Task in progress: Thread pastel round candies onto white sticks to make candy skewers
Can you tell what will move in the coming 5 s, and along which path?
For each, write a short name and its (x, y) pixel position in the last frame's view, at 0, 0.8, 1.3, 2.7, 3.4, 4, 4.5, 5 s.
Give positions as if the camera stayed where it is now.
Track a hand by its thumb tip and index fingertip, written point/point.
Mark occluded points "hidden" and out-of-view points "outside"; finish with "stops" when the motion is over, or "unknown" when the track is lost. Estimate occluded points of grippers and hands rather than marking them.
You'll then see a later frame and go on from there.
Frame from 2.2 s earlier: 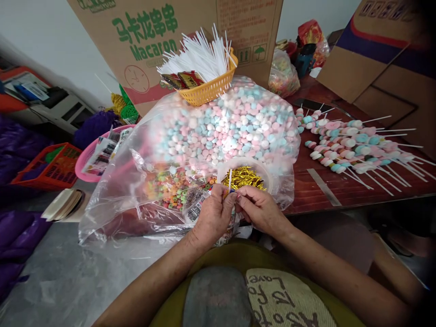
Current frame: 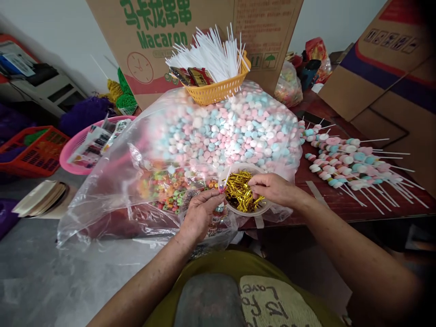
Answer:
wrapped pastel candy skewer: (217, 214) (218, 215) (222, 217) (163, 204) (222, 208) hidden hidden hidden
clear printed candy wrapper: hidden hidden hidden hidden hidden hidden (210, 203) (243, 190)
gold twist tie: hidden (252, 178) (227, 192) hidden hidden hidden hidden hidden
left hand: (227, 195)/(226, 199) (229, 191)/(226, 195) (228, 197)/(233, 198) (107, 203)/(165, 227) (217, 215)/(207, 227) (208, 206)/(201, 198) (208, 203)/(211, 207) (240, 194)/(237, 197)
right hand: (252, 188)/(250, 194) (255, 179)/(253, 181) (229, 195)/(238, 203) (169, 221)/(175, 229) (231, 198)/(246, 205) unknown

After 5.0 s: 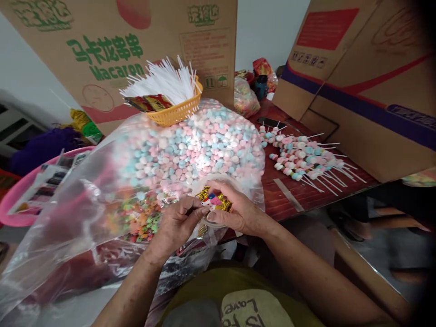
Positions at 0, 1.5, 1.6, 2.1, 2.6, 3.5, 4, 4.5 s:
pastel candy skewer with blue tip: hidden (288, 171) (277, 159) (242, 209) (230, 214) (228, 220) (226, 229) (222, 211)
clear printed candy wrapper: (208, 205) (209, 201) (209, 201) (214, 218) (213, 220) (214, 230) (214, 235) (204, 216)
left hand: (206, 210)/(204, 213) (197, 214)/(201, 209) (195, 214)/(199, 207) (199, 220)/(201, 213) (221, 234)/(213, 222) (227, 264)/(226, 230) (231, 274)/(240, 231) (195, 240)/(203, 221)
right hand: (208, 214)/(206, 187) (294, 165)/(296, 171) (296, 172)/(289, 170) (287, 199)/(270, 199) (271, 203)/(263, 210) (258, 205)/(251, 209) (253, 221)/(243, 222) (255, 210)/(247, 210)

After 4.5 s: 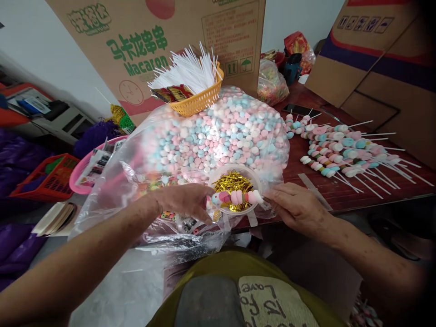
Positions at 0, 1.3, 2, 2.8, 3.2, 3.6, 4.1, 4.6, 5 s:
pastel candy skewer with blue tip: (236, 197) (239, 210) (238, 209) (242, 206) (245, 212) (245, 211) (238, 214) (232, 217) (228, 215)
clear printed candy wrapper: (219, 200) (223, 217) (230, 212) (226, 207) (230, 217) (232, 213) (232, 215) (232, 217) (228, 215)
left hand: (209, 219)/(218, 205) (232, 246)/(223, 231) (241, 231)/(236, 208) (239, 227)/(228, 221) (243, 246)/(228, 231) (245, 241)/(233, 230) (258, 233)/(259, 200) (249, 230)/(238, 233) (238, 221)/(236, 219)
right hand: (272, 200)/(263, 199) (278, 211)/(268, 207) (270, 210)/(261, 210) (282, 208)/(272, 206) (284, 211)/(274, 210) (281, 210)/(273, 211) (253, 219)/(258, 225) (242, 213)/(223, 199) (234, 213)/(239, 216)

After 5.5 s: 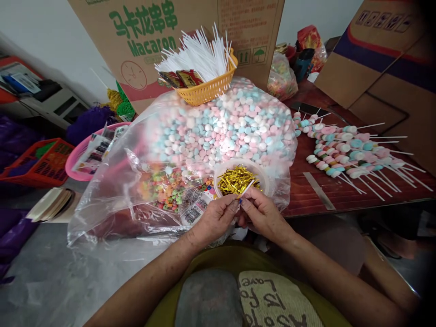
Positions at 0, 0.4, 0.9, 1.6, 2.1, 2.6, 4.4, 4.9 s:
pastel candy skewer with blue tip: (233, 218) (215, 224) (213, 237) (202, 210) (213, 206) (220, 208) (152, 161) hidden
clear printed candy wrapper: (233, 218) (215, 224) (213, 237) (202, 210) (213, 206) (220, 208) (152, 161) hidden
gold twist tie: hidden hidden hidden hidden (227, 174) (224, 184) hidden hidden
left hand: (241, 201)/(241, 214) (234, 196)/(231, 213) (239, 224)/(230, 237) (208, 193)/(206, 197) (221, 184)/(220, 183) (228, 190)/(228, 195) (172, 184)/(183, 188) (208, 198)/(201, 190)
right hand: (238, 201)/(237, 205) (260, 181)/(256, 186) (240, 223)/(227, 216) (234, 180)/(236, 186) (233, 179)/(225, 177) (227, 190)/(223, 181) (172, 197)/(187, 207) unknown

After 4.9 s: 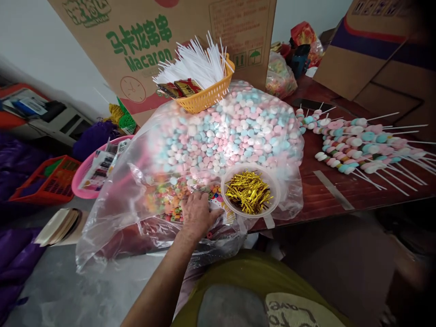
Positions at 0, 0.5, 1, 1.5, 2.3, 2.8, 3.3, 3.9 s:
pastel candy skewer with white tip: hidden hidden hidden hidden (322, 171) (309, 189) (303, 190) (286, 220)
clear printed candy wrapper: hidden (211, 196) (258, 193) (272, 202) (255, 190) (259, 205) (255, 198) (262, 227)
left hand: (217, 208)/(208, 200) (206, 195)/(204, 205) (251, 199)/(245, 203) (273, 204)/(263, 212) (243, 199)/(248, 194) (243, 212)/(244, 207) (241, 209)/(238, 214) (248, 216)/(247, 219)

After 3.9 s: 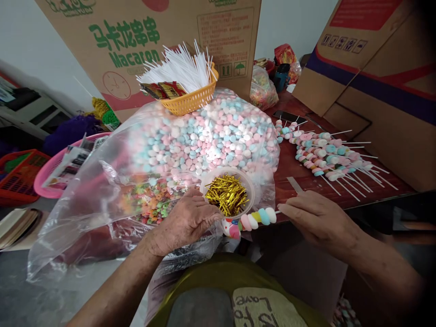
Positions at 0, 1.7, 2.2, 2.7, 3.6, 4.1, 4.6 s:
pastel candy skewer with white tip: (252, 221) (251, 206) (240, 211) (238, 214) (239, 216) (237, 207) (240, 216)
clear printed candy wrapper: (230, 228) (225, 205) (226, 213) (223, 218) (225, 222) (223, 223) (220, 224)
left hand: (218, 217)/(219, 220) (210, 204)/(209, 203) (233, 229)/(221, 213) (231, 245)/(236, 208) (232, 261)/(224, 239) (243, 235)/(245, 195) (210, 255)/(206, 244)

